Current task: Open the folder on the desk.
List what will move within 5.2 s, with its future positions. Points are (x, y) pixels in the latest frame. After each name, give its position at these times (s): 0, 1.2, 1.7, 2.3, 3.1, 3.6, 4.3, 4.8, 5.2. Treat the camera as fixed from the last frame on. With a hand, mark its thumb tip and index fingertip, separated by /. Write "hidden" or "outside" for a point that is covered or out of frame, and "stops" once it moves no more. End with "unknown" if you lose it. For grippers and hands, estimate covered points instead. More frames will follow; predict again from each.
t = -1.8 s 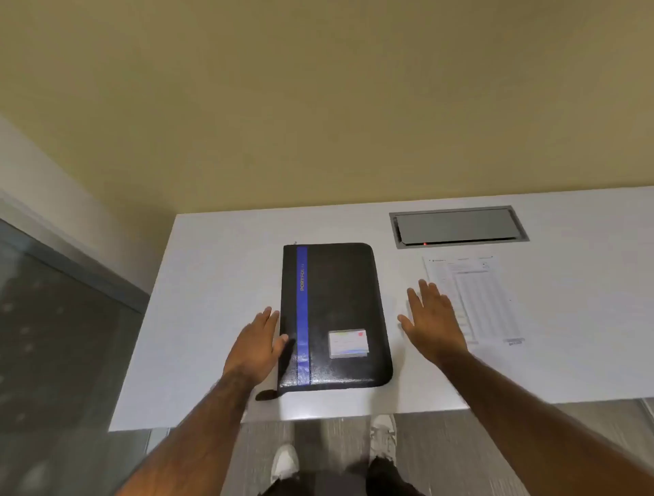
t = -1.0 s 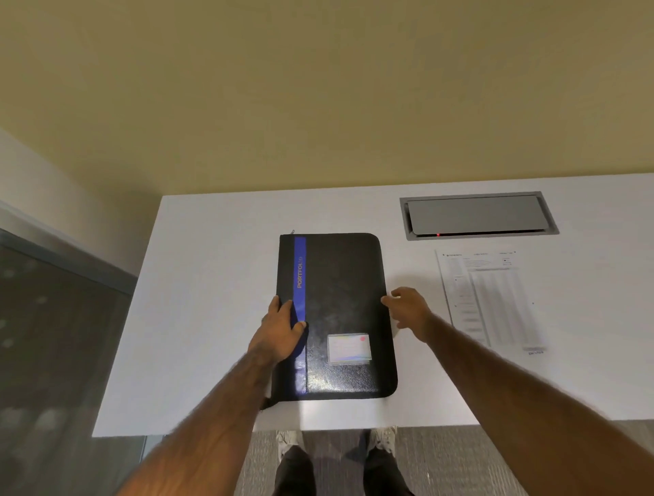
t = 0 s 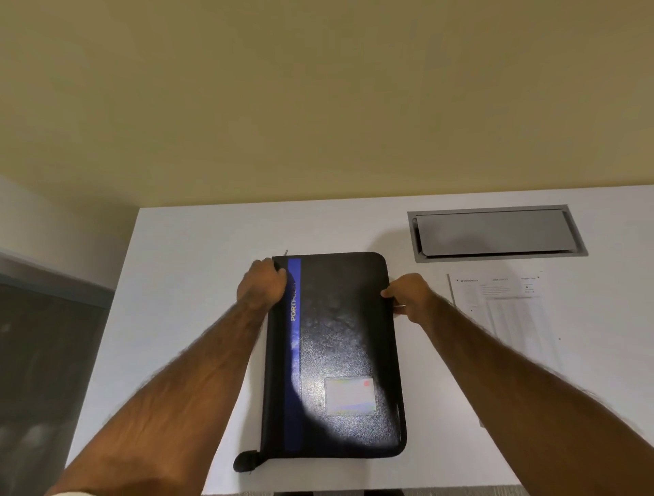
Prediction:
left hand: (279, 270)/(272, 273) (302, 246)/(296, 241) (326, 246)/(320, 240) (389, 252)/(387, 246) (382, 263)/(384, 263) (378, 256)/(381, 255) (380, 277)/(396, 274) (389, 321)/(394, 322) (384, 313)/(388, 312)
right hand: (382, 294)/(387, 292) (398, 299)/(399, 299) (401, 298)/(398, 294) (396, 294)/(398, 292) (410, 291)/(404, 281) (405, 282)/(397, 286) (407, 333)/(398, 336) (409, 347)/(402, 355) (411, 406)/(404, 414)

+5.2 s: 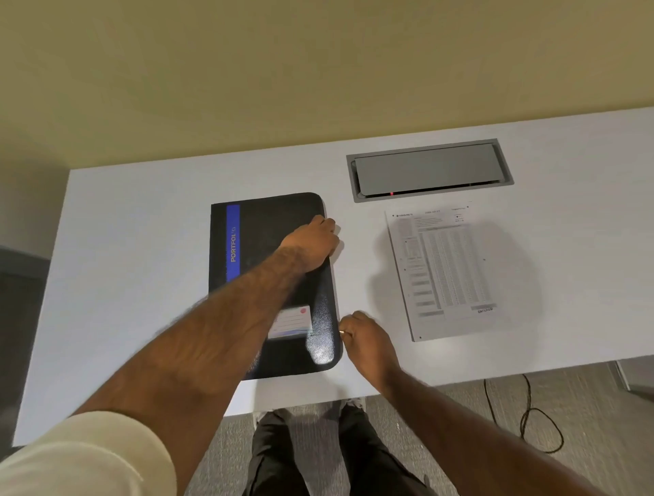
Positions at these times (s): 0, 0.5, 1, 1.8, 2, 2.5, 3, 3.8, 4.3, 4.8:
left hand: (318, 247)/(324, 247) (321, 348)/(330, 350) (353, 359)/(358, 357) (344, 364)/(350, 363) (339, 365)/(347, 364) (323, 356)/(335, 366) (324, 355)/(336, 365) (331, 350)/(343, 356) (333, 359)/(340, 357) (341, 360)/(345, 357)
right hand: (347, 329)/(342, 336) (342, 320)/(339, 330) (328, 318)/(335, 319) (329, 315)/(333, 317) (331, 313)/(336, 315) (339, 324)/(338, 316) (340, 340)/(341, 339) (348, 322)/(348, 330) (353, 355)/(343, 358) (342, 315)/(340, 313)

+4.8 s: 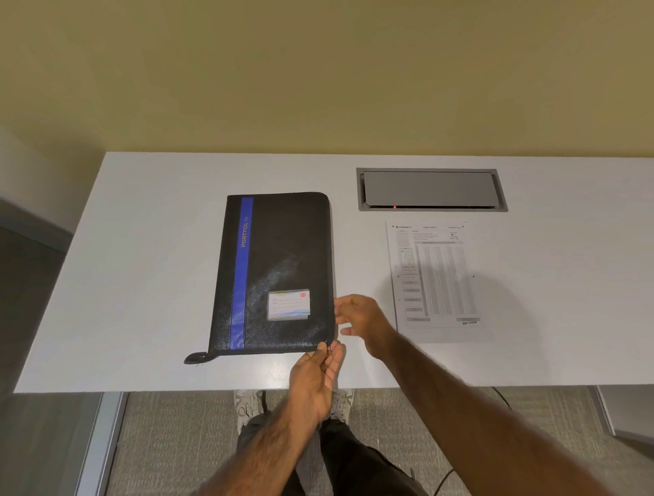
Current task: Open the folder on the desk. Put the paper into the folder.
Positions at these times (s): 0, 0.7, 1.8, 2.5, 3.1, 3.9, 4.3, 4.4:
black zip portfolio folder: (275, 271) (273, 272) (271, 272) (237, 269) (193, 260) (210, 277) (208, 284) (207, 284)
left hand: (328, 349)/(332, 346) (324, 359)/(323, 357) (198, 368)/(199, 377) (209, 356)/(179, 326) (56, 316)/(38, 299) (99, 301)/(81, 286) (115, 311)/(90, 296) (124, 312)/(100, 295)
right hand: (334, 307)/(332, 306) (323, 313)/(323, 308) (315, 302)/(313, 302) (225, 269)/(235, 280) (179, 306)/(202, 291) (286, 304)/(304, 289) (280, 310)/(305, 291) (278, 311)/(306, 291)

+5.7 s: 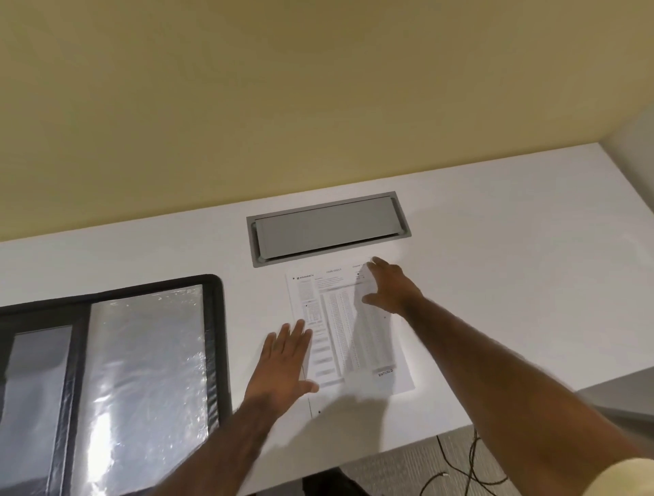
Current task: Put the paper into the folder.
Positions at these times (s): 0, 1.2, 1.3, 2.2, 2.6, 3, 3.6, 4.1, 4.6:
printed white paper sheets: (345, 331) (342, 326) (333, 321) (309, 296) (310, 306) (314, 307) (272, 304) (172, 251) (151, 222)
left hand: (317, 381)/(305, 326) (318, 342)/(292, 305) (302, 316)/(288, 296) (267, 301)/(267, 286) (274, 314)/(270, 292) (278, 310)/(274, 293) (219, 297)/(217, 287) (105, 324)/(106, 302) (109, 328)/(117, 319)
right hand: (365, 300)/(371, 265) (372, 313)/(359, 301) (369, 308)/(355, 295) (341, 301)/(339, 281) (346, 308)/(338, 286) (353, 308)/(342, 288) (322, 304)/(318, 301) (221, 238)/(221, 240) (198, 213)/(186, 212)

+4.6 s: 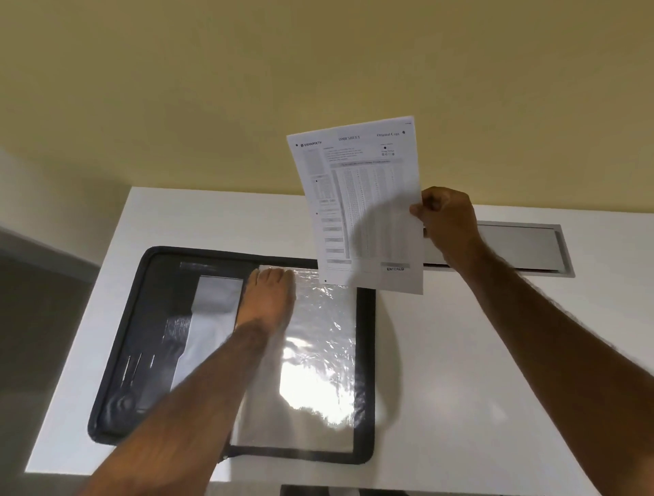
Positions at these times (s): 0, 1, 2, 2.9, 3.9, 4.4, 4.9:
printed white paper sheets: (362, 208) (338, 174) (289, 202) (289, 205) (291, 207) (283, 210) (289, 218)
left hand: (280, 292)/(287, 286) (286, 279)/(293, 285) (296, 286)/(297, 299) (320, 283)/(310, 283) (314, 288)/(312, 296) (337, 278)/(334, 279) (337, 262)/(335, 264)
right hand: (412, 210)/(410, 208) (393, 177)/(393, 180) (336, 188)/(335, 189) (334, 195)/(338, 194) (338, 197)/(340, 195) (326, 201)/(328, 203) (336, 211)/(331, 209)

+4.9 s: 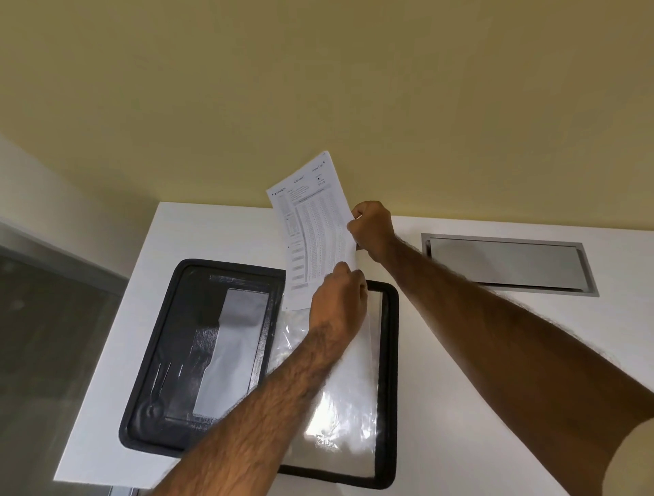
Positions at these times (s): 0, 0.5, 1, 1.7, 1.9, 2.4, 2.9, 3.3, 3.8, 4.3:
printed white paper sheets: (315, 235) (324, 235) (328, 237) (333, 239) (332, 239) (336, 242) (336, 246) (332, 248) (325, 264) (323, 293)
left hand: (363, 279)/(360, 281) (366, 279)/(362, 275) (366, 284)/(365, 278) (364, 285)/(369, 270) (359, 283)/(365, 267) (369, 296)/(370, 272) (368, 279)/(366, 270) (361, 276)/(363, 276) (350, 274)/(361, 275) (360, 267)/(363, 273)
right hand: (360, 229)/(356, 227) (361, 228)/(363, 225) (353, 252)/(355, 251) (357, 257)/(358, 254) (356, 254)/(357, 254) (358, 267)/(359, 266) (364, 271)/(361, 275) (362, 249)/(359, 253) (366, 265)/(355, 253) (350, 238)/(354, 248)

